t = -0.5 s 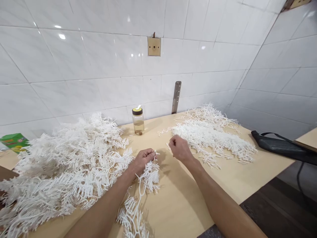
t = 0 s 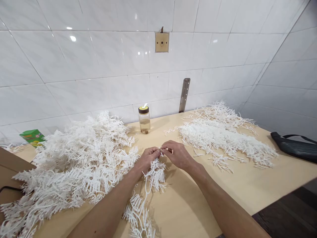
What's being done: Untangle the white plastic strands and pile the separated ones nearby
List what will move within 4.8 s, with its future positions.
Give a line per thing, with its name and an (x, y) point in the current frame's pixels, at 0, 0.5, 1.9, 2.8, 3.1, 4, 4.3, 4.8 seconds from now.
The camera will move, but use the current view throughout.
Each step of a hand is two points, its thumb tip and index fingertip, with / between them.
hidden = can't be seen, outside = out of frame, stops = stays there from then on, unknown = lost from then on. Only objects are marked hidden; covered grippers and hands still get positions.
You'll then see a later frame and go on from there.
white plastic branched strand cluster: (147, 194) (146, 193) (150, 185) (149, 185) (151, 186) (149, 187) (146, 188) (146, 190)
left hand: (164, 150)/(160, 157) (164, 152)/(161, 159) (163, 150)/(158, 152) (158, 145)/(158, 149) (159, 145)/(160, 150) (163, 149)/(160, 152) (165, 153)/(160, 154) (166, 157)/(160, 160)

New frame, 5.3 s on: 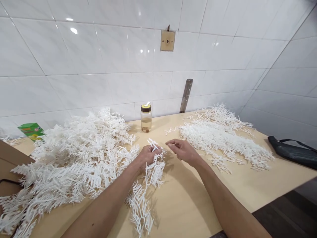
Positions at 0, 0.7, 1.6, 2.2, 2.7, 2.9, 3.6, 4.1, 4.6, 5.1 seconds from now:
left hand: (165, 150)/(161, 153) (169, 152)/(159, 156) (164, 149)/(161, 149) (160, 148)/(159, 151) (161, 146)/(159, 149) (163, 147)/(160, 146) (164, 145)/(159, 152) (162, 144)/(158, 152) (162, 145)/(156, 151) (163, 146)/(159, 151)
right hand: (170, 145)/(168, 146) (167, 148)/(166, 152) (164, 149)/(162, 150) (164, 149)/(163, 152) (173, 147)/(171, 149) (190, 138)/(192, 135) (165, 149)/(166, 151) (166, 145)/(164, 147) (164, 146)/(166, 150) (164, 147)/(165, 149)

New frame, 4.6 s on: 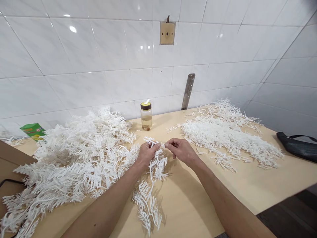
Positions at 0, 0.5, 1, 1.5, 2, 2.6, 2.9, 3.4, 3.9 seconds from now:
right hand: (165, 144)/(167, 148) (165, 145)/(166, 147) (162, 151)/(163, 150) (162, 149)/(166, 150) (162, 148)/(165, 152) (160, 151)/(164, 152) (162, 148)/(166, 152) (166, 149)/(166, 151) (163, 147)/(162, 150)

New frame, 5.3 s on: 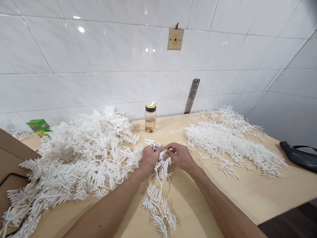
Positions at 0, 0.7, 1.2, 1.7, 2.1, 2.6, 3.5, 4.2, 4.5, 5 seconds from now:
left hand: (163, 146)/(160, 153) (160, 139)/(165, 146) (165, 143)/(161, 154) (170, 149)/(161, 157) (168, 147)/(160, 154) (165, 147)/(157, 155) (168, 149)/(163, 156) (163, 146)/(159, 156) (164, 145)/(162, 152) (163, 145)/(160, 155)
right hand: (166, 150)/(164, 149) (184, 142)/(184, 139) (169, 144)/(172, 150) (172, 145)/(171, 149) (171, 147)/(172, 151) (193, 141)/(193, 140) (171, 147)/(171, 150) (168, 145)/(166, 145) (165, 149)/(166, 151) (165, 150)/(165, 149)

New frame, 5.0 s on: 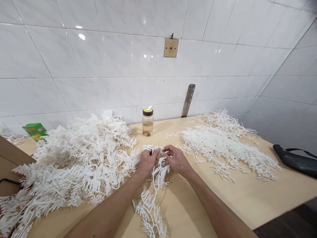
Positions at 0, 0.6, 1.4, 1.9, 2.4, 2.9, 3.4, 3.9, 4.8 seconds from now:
left hand: (160, 148)/(157, 158) (164, 151)/(158, 157) (159, 147)/(153, 155) (161, 147)/(153, 155) (160, 151)/(156, 157) (160, 148)/(155, 157) (160, 146)/(154, 153) (160, 146)/(154, 156) (158, 145)/(153, 153)
right hand: (162, 153)/(162, 153) (164, 155)/(164, 158) (163, 152)/(164, 149) (162, 151)/(159, 151) (162, 154)/(161, 157) (177, 147)/(177, 149) (161, 151)/(161, 152) (164, 154)/(160, 154) (173, 148)/(171, 145)

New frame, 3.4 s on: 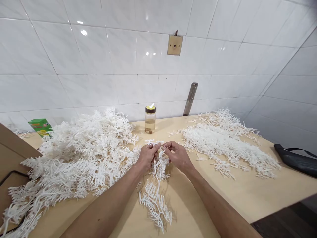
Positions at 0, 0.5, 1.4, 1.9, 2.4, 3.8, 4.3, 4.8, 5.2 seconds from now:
white plastic branched strand cluster: (158, 183) (159, 184) (154, 182) (154, 183) (148, 179) (153, 178) (154, 182) (156, 180) (170, 162)
left hand: (162, 143)/(156, 150) (162, 143)/(157, 152) (161, 142)/(155, 149) (163, 144)/(157, 152) (158, 142)/(154, 149) (159, 140)/(159, 144) (165, 145)/(167, 148) (161, 141)/(159, 149) (161, 141)/(159, 147)
right hand: (163, 148)/(163, 149) (166, 151)/(162, 150) (174, 145)/(173, 142) (164, 150)/(162, 151) (162, 153)/(159, 156) (179, 139)/(177, 143) (162, 152)/(162, 156) (157, 163)/(157, 162) (171, 144)/(173, 148)

